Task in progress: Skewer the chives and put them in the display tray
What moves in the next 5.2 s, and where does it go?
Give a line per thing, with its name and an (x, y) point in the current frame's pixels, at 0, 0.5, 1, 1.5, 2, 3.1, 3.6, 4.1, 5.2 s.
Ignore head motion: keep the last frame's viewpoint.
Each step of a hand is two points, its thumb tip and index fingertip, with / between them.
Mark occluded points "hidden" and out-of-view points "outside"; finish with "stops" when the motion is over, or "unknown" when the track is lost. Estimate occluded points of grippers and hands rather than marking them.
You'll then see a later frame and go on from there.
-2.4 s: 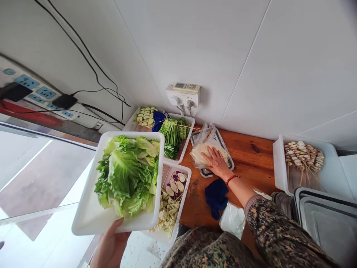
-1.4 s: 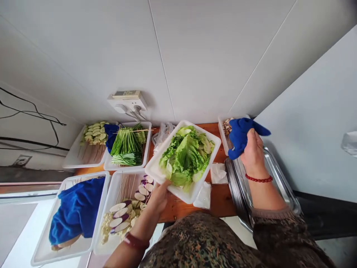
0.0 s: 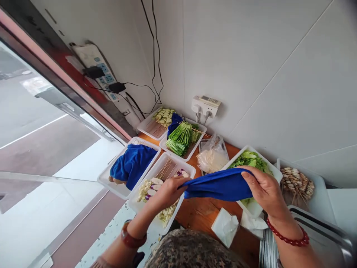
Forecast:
white tray of lettuce: (251, 170) (251, 170) (251, 170) (255, 178) stops
blue cloth: (219, 185) (228, 137) (216, 155) (212, 156) (213, 159) stops
blue cloth: (175, 123) (175, 123) (175, 123) (175, 123) (175, 123) (169, 114) (165, 108) (162, 113) (164, 124)
left hand: (190, 188)/(196, 186) (199, 133)/(205, 130) (207, 162)/(210, 159) (221, 172)/(226, 165) (206, 160)/(210, 154) unknown
right hand: (244, 175)/(236, 171) (267, 135)/(259, 132) (234, 183)/(233, 187) (238, 198)/(237, 194) (231, 196)/(233, 193) (209, 172)/(206, 167) (204, 163)/(200, 158) (186, 136)/(182, 132) (175, 133)/(177, 132)

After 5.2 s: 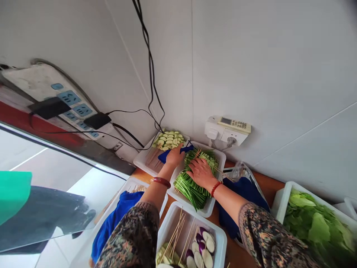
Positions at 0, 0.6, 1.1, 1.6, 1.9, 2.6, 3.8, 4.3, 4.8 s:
blue cloth: (170, 154) (172, 151) (182, 161) (231, 247) outside outside (168, 187) (202, 178) (198, 173)
left hand: (183, 152)/(183, 147) (185, 138)/(185, 139) (178, 161)/(182, 157) (180, 244)/(182, 230) outside outside (91, 222)/(92, 211) (201, 210)/(201, 196) (206, 192)/(194, 170)
right hand: (187, 171)/(189, 167) (188, 169)/(190, 165) (191, 172)/(192, 157) (275, 222)/(256, 207) outside unknown

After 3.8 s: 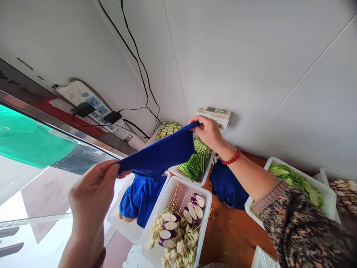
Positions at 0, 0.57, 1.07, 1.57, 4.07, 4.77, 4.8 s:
blue cloth: (162, 154) (194, 157) (192, 155) (191, 152) (199, 154) stops
left hand: (121, 164)/(120, 162) (192, 179)/(193, 170) (200, 170)/(190, 154) (197, 172)/(184, 156) unknown
right hand: (194, 128)/(188, 126) (218, 152)/(214, 145) (195, 149)/(196, 140) (199, 153)/(199, 141) outside/(275, 260) outside outside

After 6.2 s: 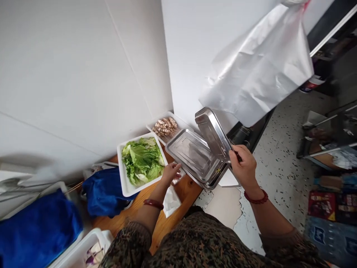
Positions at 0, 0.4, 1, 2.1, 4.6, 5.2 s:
steel tray: (214, 134) (221, 140) (199, 148) (191, 165) stops
steel tray: (193, 154) (196, 156) (149, 185) (123, 213) outside outside
left hand: (182, 164)/(180, 168) (184, 163)/(182, 165) (129, 193)/(125, 193) (116, 235)/(123, 205) unknown
right hand: (231, 151)/(226, 148) (237, 157)/(233, 153) (210, 162)/(204, 159) unknown

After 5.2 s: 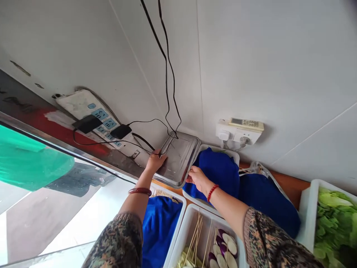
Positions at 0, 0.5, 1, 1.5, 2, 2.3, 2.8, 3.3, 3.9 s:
white tray of lettuce: (335, 227) (335, 227) (335, 227) (335, 227) (335, 227) (335, 227) (335, 227) (335, 227) outside
steel tray: (177, 158) (178, 155) (178, 155) (178, 154) (178, 155) (178, 154) (189, 153) stops
left hand: (165, 156)/(161, 150) (175, 160)/(168, 153) (180, 160)/(175, 152) (188, 162)/(184, 150) (180, 161)/(172, 153) (179, 167)/(174, 156) unknown
right hand: (185, 170)/(184, 171) (181, 167)/(181, 168) (202, 187)/(198, 184) (192, 176)/(188, 171) (187, 160)/(184, 151) (185, 164)/(186, 153) (221, 225)/(216, 207) outside outside

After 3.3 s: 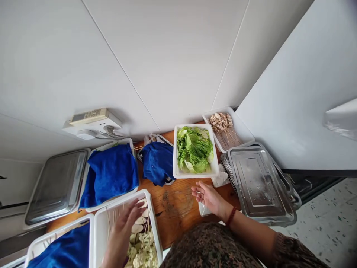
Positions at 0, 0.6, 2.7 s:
white tray of lettuce: (195, 150) (192, 151) outside
left hand: (144, 206)/(145, 199) (164, 225)/(162, 216) unknown
right hand: (198, 180)/(196, 185) (198, 169)/(194, 170) unknown

